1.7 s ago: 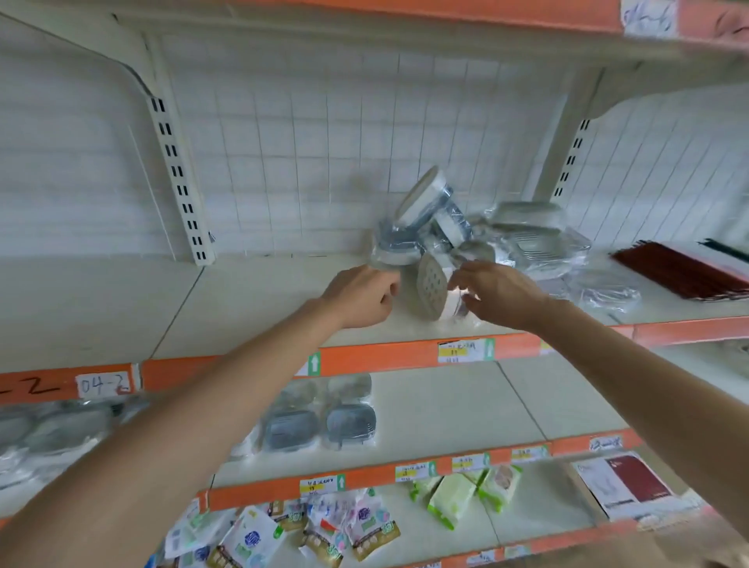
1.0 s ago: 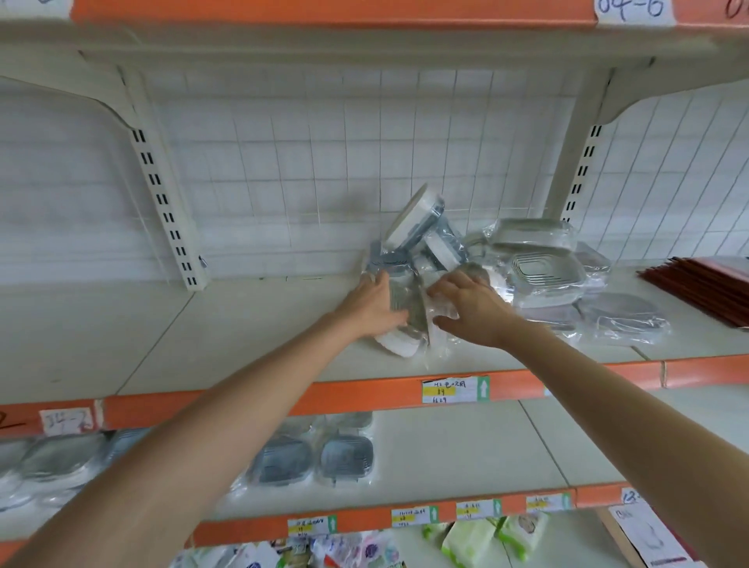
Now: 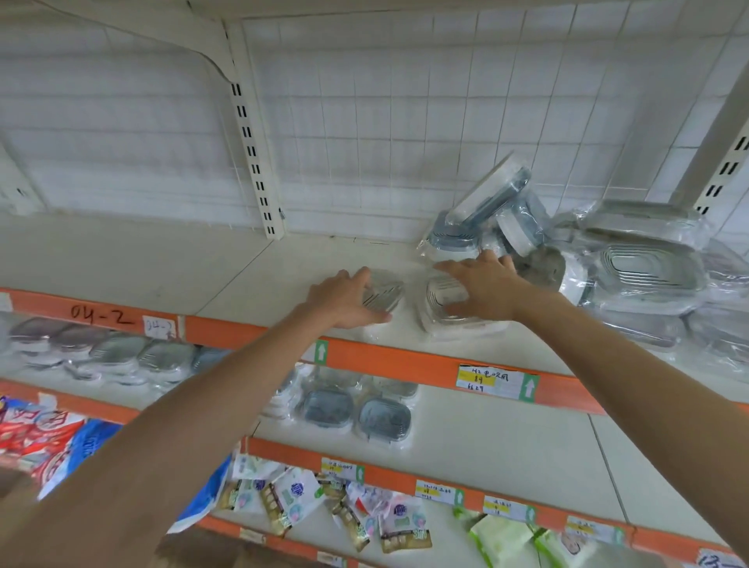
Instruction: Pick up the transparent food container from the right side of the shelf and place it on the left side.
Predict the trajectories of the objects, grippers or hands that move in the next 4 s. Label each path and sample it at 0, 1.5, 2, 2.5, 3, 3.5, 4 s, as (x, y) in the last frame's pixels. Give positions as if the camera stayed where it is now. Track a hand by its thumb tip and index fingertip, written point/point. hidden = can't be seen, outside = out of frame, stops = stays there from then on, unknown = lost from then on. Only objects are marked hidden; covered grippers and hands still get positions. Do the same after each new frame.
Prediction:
small wrapped container with pale green lid: (374, 300) (266, 374) (249, 446) (302, 439) (337, 386) (343, 378) (329, 374)
small wrapped container with pale green lid: (456, 307) (346, 406) (336, 482) (367, 456) (393, 393) (384, 377) (384, 379)
left hand: (389, 318)/(368, 287) (281, 399)/(273, 326) (252, 465)/(262, 397) (303, 467)/(311, 405) (328, 392)/(338, 361) (337, 376)/(347, 359) (331, 393)/(337, 367)
right hand: (439, 305)/(434, 260) (356, 439)/(364, 357) (349, 509)/(359, 427) (371, 487)/(384, 421) (409, 406)/(412, 381) (392, 385)/(395, 365) (382, 403)/(381, 385)

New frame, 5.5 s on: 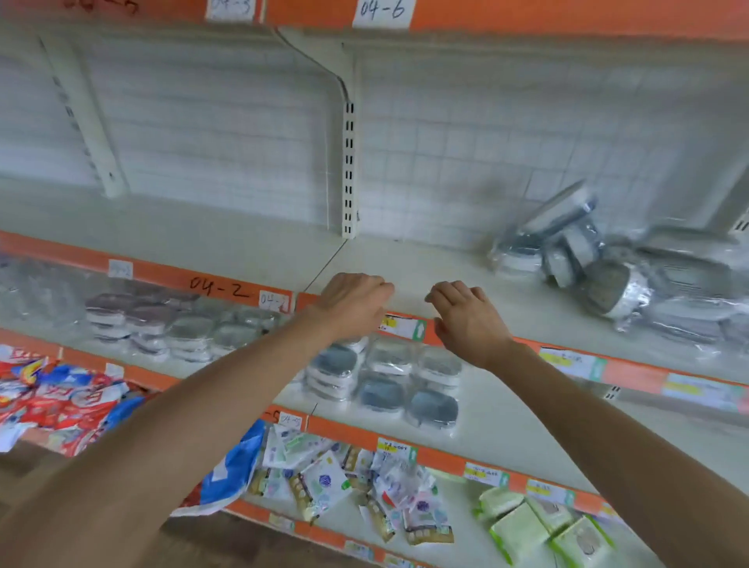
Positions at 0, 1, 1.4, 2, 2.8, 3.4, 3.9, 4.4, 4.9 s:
small wrapped container with blue lid: (558, 213) (575, 205) (564, 202) (450, 272) (435, 285) (443, 285) (368, 360) (367, 418) (398, 387)
small wrapped container with blue lid: (582, 241) (596, 232) (587, 229) (514, 264) (499, 302) (510, 295) (430, 375) (430, 433) (442, 397)
left hand: (379, 299)/(382, 293) (567, 232)/(546, 208) (552, 222)/(539, 202) (443, 249)/(439, 254) (442, 304)/(420, 273) (431, 310)/(439, 258) (359, 383)/(354, 318) (357, 444)/(356, 397) (387, 402)/(391, 373)
right hand: (437, 317)/(426, 297) (591, 248)/(603, 227) (576, 246)/(592, 230) (502, 274)/(501, 243) (521, 321)/(489, 276) (508, 328)/(530, 279) (432, 413)/(447, 350) (427, 462)/(442, 409) (441, 418)/(451, 383)

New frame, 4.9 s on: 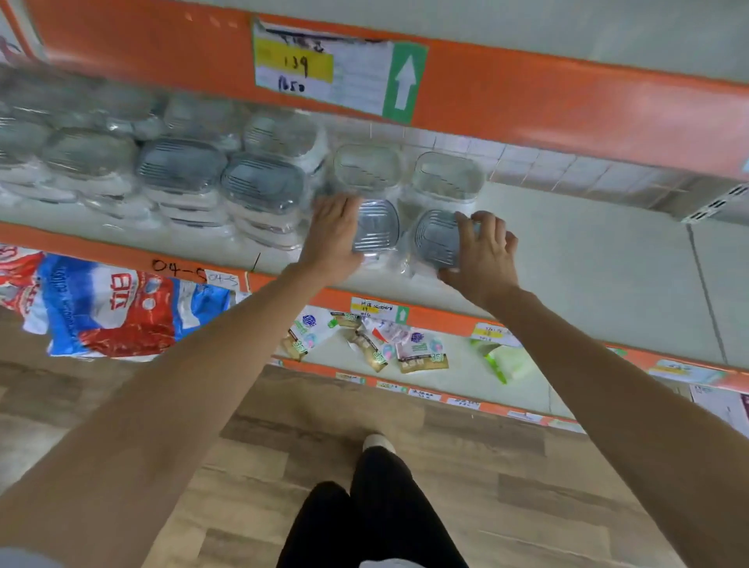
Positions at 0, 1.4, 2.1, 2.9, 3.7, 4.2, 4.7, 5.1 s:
left hand: (355, 253)/(359, 205) (272, 288)/(272, 287) outside outside outside outside outside (452, 14)/outside
right hand: (441, 271)/(459, 215) (392, 306)/(378, 280) outside outside outside outside (681, 24)/outside outside

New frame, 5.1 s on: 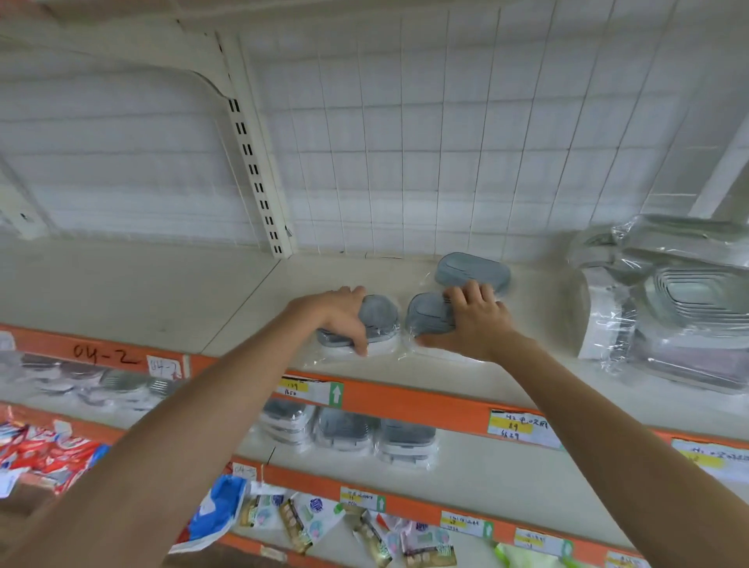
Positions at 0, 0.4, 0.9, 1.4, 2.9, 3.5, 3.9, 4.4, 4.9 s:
small wrapped container with blue lid: (367, 321) (366, 322) (324, 360) outside (359, 382) (343, 391) stops
small wrapped container with blue lid: (438, 321) (439, 325) (412, 370) outside (400, 385) (404, 392) stops
left hand: (365, 352)/(360, 300) (364, 355)/(357, 293) (332, 396)/(318, 309) outside/(246, 472) (354, 385)/(353, 367) (349, 427)/(350, 419) (351, 473)/(353, 462) (369, 459)/(367, 453) (438, 319)/(444, 287)
right hand: (415, 340)/(446, 297) (443, 354)/(442, 294) (431, 405)/(444, 329) outside/(355, 496) (413, 380)/(405, 371) (389, 440)/(387, 425) (390, 479)/(388, 460) (435, 464)/(434, 438) (496, 317)/(498, 292)

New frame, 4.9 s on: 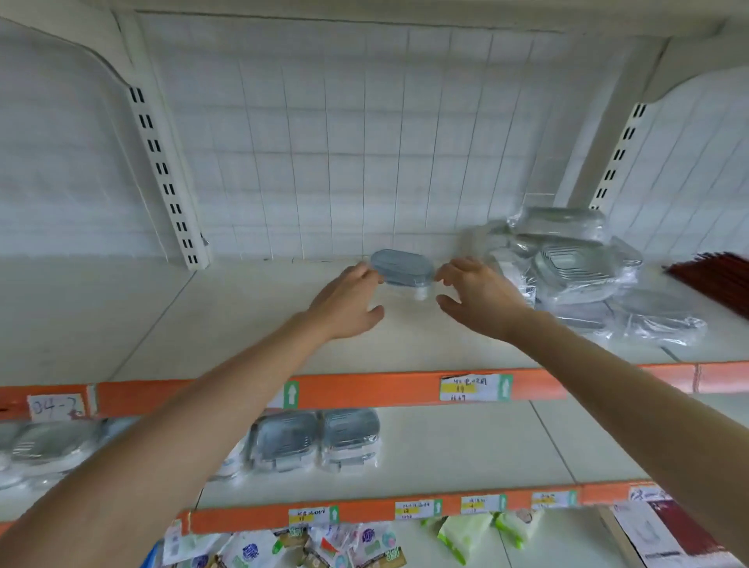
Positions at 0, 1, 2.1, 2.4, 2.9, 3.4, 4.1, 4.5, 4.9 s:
small wrapped container with blue lid: (401, 272) (356, 309) (257, 370) (226, 461) (244, 497) (302, 418) (284, 418) stops
small wrapped container with pale green lid: (513, 274) (456, 302) (340, 339) (307, 417) (338, 470) (363, 411) (338, 415) (348, 415) (348, 415)
left hand: (384, 303)/(384, 274) (367, 337)/(350, 300) (279, 414)/(235, 336) (239, 514)/(211, 422) (244, 544)/(233, 453) (310, 444)/(295, 395) (284, 438)/(280, 412) (287, 445)/(283, 405) (284, 457)/(283, 411)
right hand: (436, 293)/(433, 272) (430, 315)/(462, 292) (372, 386)/(358, 313) (351, 478)/(327, 396) (359, 496)/(335, 433) (367, 443)/(373, 388) (349, 431)/(335, 408) (340, 442)/(339, 405) (337, 452)/(337, 408)

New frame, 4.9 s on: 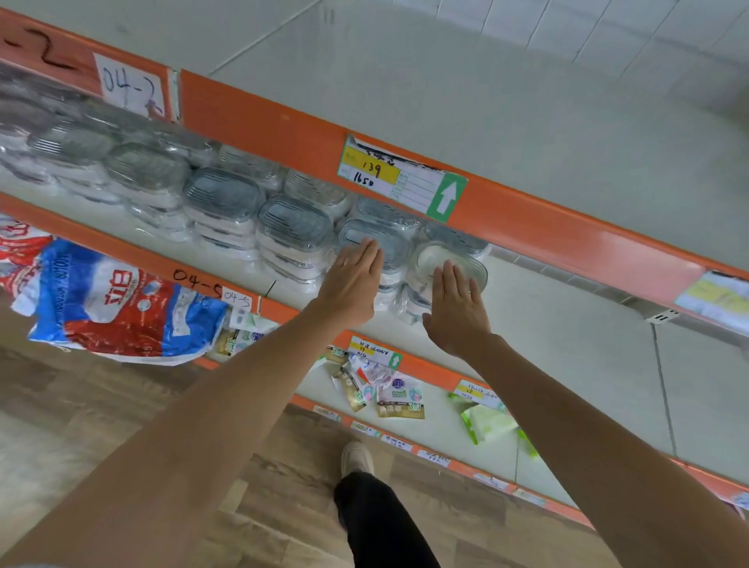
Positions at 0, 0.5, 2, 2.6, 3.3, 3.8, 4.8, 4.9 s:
wrapped container with pale purple lid: outside outside outside outside (700, 190) (704, 177) (527, 404) (519, 411)
wrapped container with ribbed green lid: outside outside outside outside outside outside (625, 443) (606, 458)
left hand: (365, 289)/(379, 240) (327, 350)/(339, 324) outside outside (689, 205)/(699, 119) (700, 240)/(723, 122) (534, 459)/(542, 358) (518, 451)/(530, 370)
right hand: (423, 310)/(440, 263) (458, 375)/(451, 341) outside outside outside outside (636, 510)/(636, 406) (606, 498)/(612, 418)

